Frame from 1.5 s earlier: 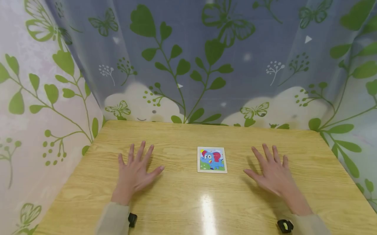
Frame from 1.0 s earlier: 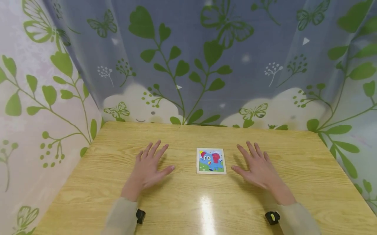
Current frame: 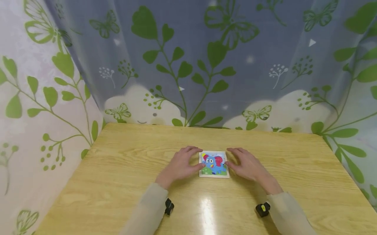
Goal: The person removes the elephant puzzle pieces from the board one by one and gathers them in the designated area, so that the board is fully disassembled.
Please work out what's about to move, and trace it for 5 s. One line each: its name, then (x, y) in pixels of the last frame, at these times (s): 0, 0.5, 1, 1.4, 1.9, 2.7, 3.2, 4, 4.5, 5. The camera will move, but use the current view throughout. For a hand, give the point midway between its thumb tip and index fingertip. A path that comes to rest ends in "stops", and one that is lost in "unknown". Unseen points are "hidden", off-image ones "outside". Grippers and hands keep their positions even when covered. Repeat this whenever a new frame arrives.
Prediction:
white and red puzzle piece: (221, 157) (221, 157) (221, 157) (221, 157) (221, 157) (222, 156) (221, 156) (222, 156) (223, 156) (230, 154)
left hand: (203, 155) (210, 159) stops

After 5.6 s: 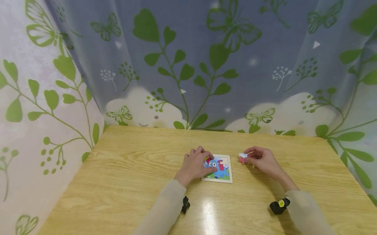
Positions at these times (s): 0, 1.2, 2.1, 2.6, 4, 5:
white and red puzzle piece: (243, 158) (251, 157) (251, 156) (251, 156) hidden (252, 155)
right hand: (242, 154) (250, 154) (250, 152) (248, 152) (229, 162) (225, 166)

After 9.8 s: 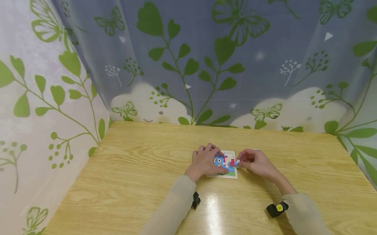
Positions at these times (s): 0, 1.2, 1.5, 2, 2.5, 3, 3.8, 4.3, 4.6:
red and blue puzzle piece: (235, 163) (254, 164) (259, 162) (267, 161) (269, 158) (270, 154) stops
right hand: (236, 159) (254, 159) (259, 159) (266, 158) (268, 154) (269, 151) (266, 151) (257, 154) (251, 158)

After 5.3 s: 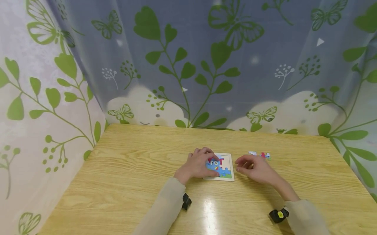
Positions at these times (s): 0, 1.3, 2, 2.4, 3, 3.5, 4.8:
right hand: (234, 165) (226, 169) stops

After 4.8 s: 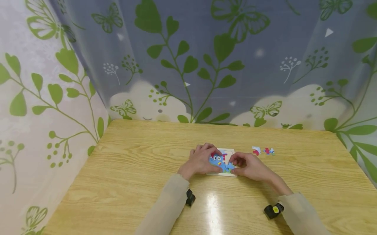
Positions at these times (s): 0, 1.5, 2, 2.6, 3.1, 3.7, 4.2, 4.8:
blue and green puzzle piece: (230, 168) (237, 167) (248, 167) (260, 165) (269, 163) (281, 159) (284, 154) (283, 152)
right hand: (229, 165) (236, 161) (246, 161) (258, 159) (267, 158) (279, 153) (281, 148) (279, 146)

